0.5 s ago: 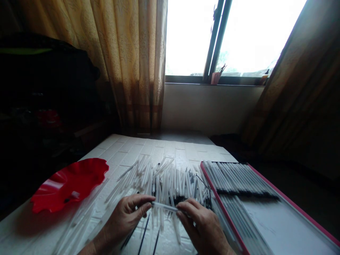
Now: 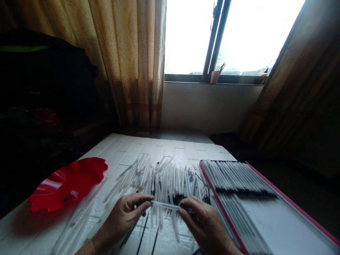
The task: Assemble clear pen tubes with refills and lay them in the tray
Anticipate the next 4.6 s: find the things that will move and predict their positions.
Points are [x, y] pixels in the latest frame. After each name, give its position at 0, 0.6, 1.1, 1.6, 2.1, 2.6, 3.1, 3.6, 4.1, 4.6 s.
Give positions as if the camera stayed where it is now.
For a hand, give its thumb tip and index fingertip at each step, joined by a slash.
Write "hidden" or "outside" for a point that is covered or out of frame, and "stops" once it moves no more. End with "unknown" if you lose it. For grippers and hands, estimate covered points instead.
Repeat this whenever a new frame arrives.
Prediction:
clear pen with black refill (first): [165, 206] [169, 216] [168, 219] [166, 219] [154, 190] [160, 199] [160, 201] [160, 200] [165, 206] [170, 210]
left hand: [151, 203]/[154, 200] [161, 219]/[166, 215] [161, 224]/[164, 221] [161, 223]/[162, 226] [148, 201]/[149, 193] [155, 210]/[157, 199] [155, 211]/[157, 202] [154, 210]/[157, 202] [158, 214]/[162, 208] [156, 216]/[163, 212]
right hand: [180, 209]/[179, 213] [182, 210]/[176, 209] [209, 240]/[207, 246] [205, 240]/[200, 237] [212, 199]/[210, 204] [197, 203]/[197, 204] [202, 191]/[201, 197] [187, 197]/[186, 194] [190, 209]/[182, 199] [185, 212]/[177, 208]

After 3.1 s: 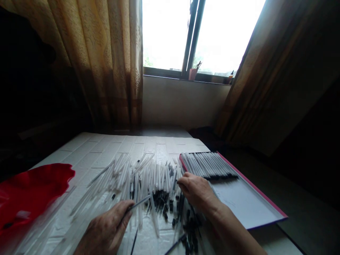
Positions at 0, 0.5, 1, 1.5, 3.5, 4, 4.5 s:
clear pen with black refill (first): [138, 203] [137, 203] [142, 208] [148, 211] [236, 189] [228, 200] [227, 204]
small clear pen tip: hidden hidden [163, 202] [161, 207] [243, 174] hidden hidden
left hand: [131, 216]/[134, 205] [130, 216]/[134, 205] [134, 220]/[139, 211] [133, 220]/[141, 214] unknown
right hand: [181, 184]/[180, 190] [167, 193]/[165, 190] [169, 204]/[161, 197] [163, 209]/[155, 207] [237, 175]/[232, 176] [216, 179]/[217, 178] [218, 187]/[212, 182]

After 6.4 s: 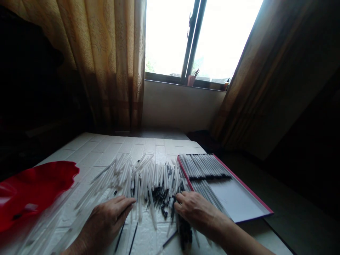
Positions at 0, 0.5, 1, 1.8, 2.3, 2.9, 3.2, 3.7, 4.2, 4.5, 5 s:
clear pen tube (second): [152, 208] [152, 208] [152, 208] [157, 202] [156, 201] [158, 205] [150, 200] [151, 201] [152, 201] [153, 203] [154, 205]
thin black pen refill: hidden [174, 203] [174, 203] [179, 193] [189, 183] [174, 199] [150, 200] [151, 200] [152, 201] [153, 203] [154, 205]
left hand: [130, 207]/[135, 203] [130, 206]/[136, 204] [143, 220]/[150, 205] [147, 215]/[149, 213] [146, 214]/[150, 204] [146, 218]/[150, 206] [143, 213]/[146, 202] [142, 210]/[145, 203] [142, 210]/[144, 202] [142, 213]/[144, 203] [141, 212]/[145, 205]
right hand: [178, 206]/[180, 213] [181, 206]/[182, 212] [178, 193]/[175, 194] [184, 184]/[185, 183] [188, 183]/[188, 184] [175, 201]/[171, 193] [173, 207]/[169, 212] [166, 217]/[166, 220] [170, 204]/[171, 205] [169, 205]/[171, 206] [170, 208]/[170, 209]

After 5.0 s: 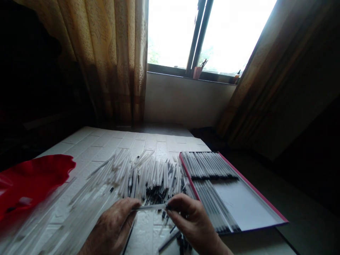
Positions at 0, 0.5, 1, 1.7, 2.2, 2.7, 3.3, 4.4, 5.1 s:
small black pen end cap: [167, 206] [166, 206] [166, 207] [166, 208] [168, 210] [167, 209] [167, 209] [168, 212] [167, 216]
right hand: [168, 211]/[168, 212] [170, 211]/[167, 211] [170, 211]/[166, 211] [169, 210]/[166, 213] [170, 208]/[168, 216] [169, 211]/[168, 215] [170, 212]/[168, 213] [169, 211]/[168, 218] [168, 215]/[169, 224]

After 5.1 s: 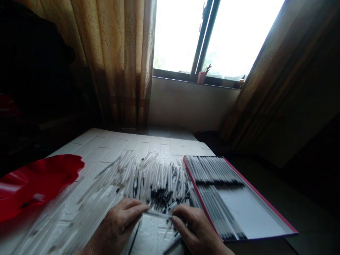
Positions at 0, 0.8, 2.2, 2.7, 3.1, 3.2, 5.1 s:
clear pen tube (second): [158, 215] [141, 211] [148, 214] [151, 221] [152, 225] [151, 225] [238, 194]
thin black pen refill: [158, 215] [142, 211] [148, 215] [151, 221] [152, 226] [152, 226] [235, 193]
small black pen end cap: [172, 218] [156, 232] hidden hidden hidden hidden [235, 214]
left hand: [138, 215]/[150, 210] [133, 196]/[140, 200] [145, 222]/[153, 217] [145, 228]/[152, 224] [143, 232]/[146, 236] [143, 232]/[145, 237] unknown
right hand: [173, 218]/[174, 227] [169, 221]/[167, 225] [167, 209]/[163, 210] [162, 221]/[154, 219] [162, 223]/[156, 229] [161, 224]/[156, 231] [232, 177]/[230, 165]

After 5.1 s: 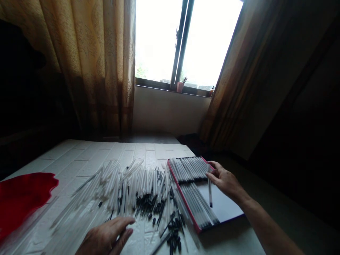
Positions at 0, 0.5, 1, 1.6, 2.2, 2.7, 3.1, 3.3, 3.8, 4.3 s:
clear pen tube (second): [210, 187] [210, 199] [209, 202] [208, 203] stops
thin black pen refill: [210, 187] [209, 199] [209, 202] hidden hidden hidden hidden hidden hidden hidden
clear pen tube (third): hidden hidden hidden hidden hidden [157, 197] [135, 217] [129, 212] [127, 207] [126, 207]
bunch of clear tubes and black refills: [159, 186] [159, 186] [159, 186] [159, 186] [159, 186] [159, 186] [159, 186] [155, 184] [149, 200] [146, 214]
right hand: [207, 173]/[206, 163] [203, 186]/[200, 178] [204, 188]/[198, 182] [195, 183]/[192, 183] [156, 190]/[161, 195] [165, 209]/[168, 218] [147, 207]/[151, 213] [149, 173]/[151, 169] [146, 185]/[147, 183] [154, 190]/[150, 188]

